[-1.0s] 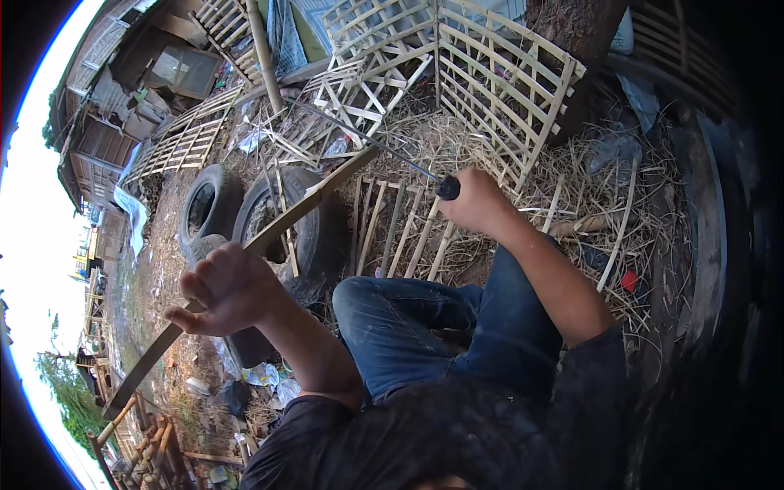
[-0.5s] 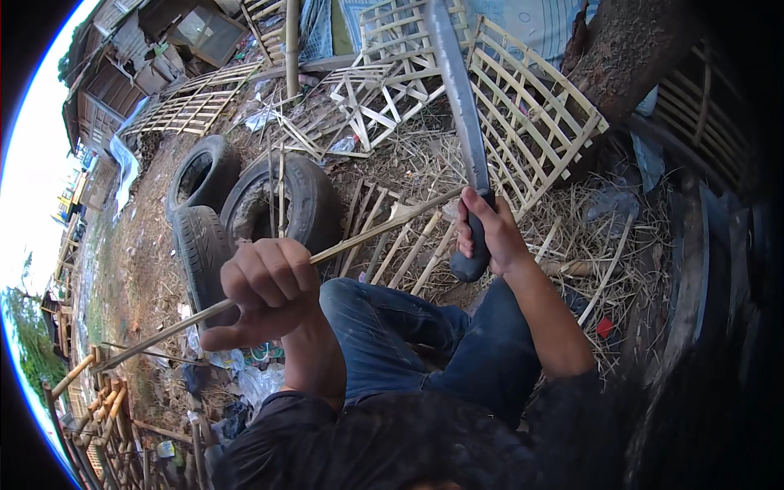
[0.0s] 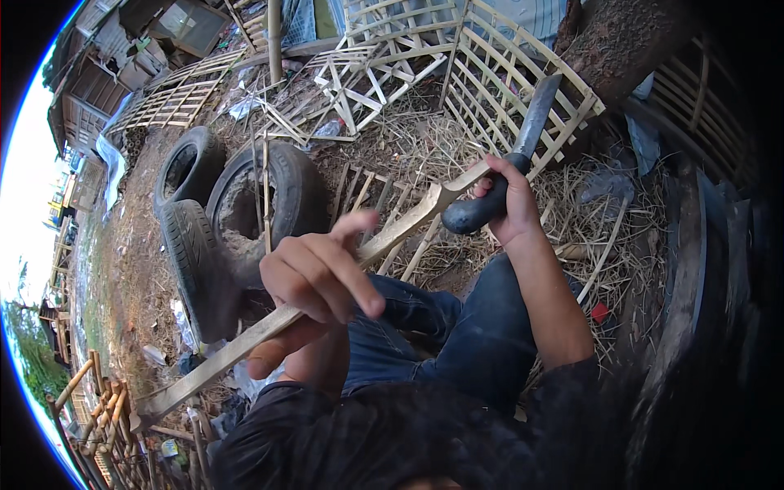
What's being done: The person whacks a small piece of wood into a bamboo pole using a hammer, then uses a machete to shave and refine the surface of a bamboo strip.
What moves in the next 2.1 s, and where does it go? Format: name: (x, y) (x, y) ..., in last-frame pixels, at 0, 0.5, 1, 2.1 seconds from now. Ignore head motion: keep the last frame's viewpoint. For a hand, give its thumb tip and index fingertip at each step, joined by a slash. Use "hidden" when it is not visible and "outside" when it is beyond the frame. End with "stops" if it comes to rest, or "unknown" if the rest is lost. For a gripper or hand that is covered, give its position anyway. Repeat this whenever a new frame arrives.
machete with black handle: (519, 157) (558, 156) (587, 171) (601, 172)
long flat bamboo strip: (337, 279) (399, 224) (431, 232) (436, 227)
thin bamboo sliver: hidden (298, 253) hidden (198, 263)
left hand: (239, 352)/(317, 301) (387, 386)/(397, 345) (325, 322)/(307, 277) (180, 260)/(171, 257)
right hand: (490, 155)/(486, 163) (526, 153)/(524, 154) (566, 158)/(558, 156) (579, 159)/(569, 152)

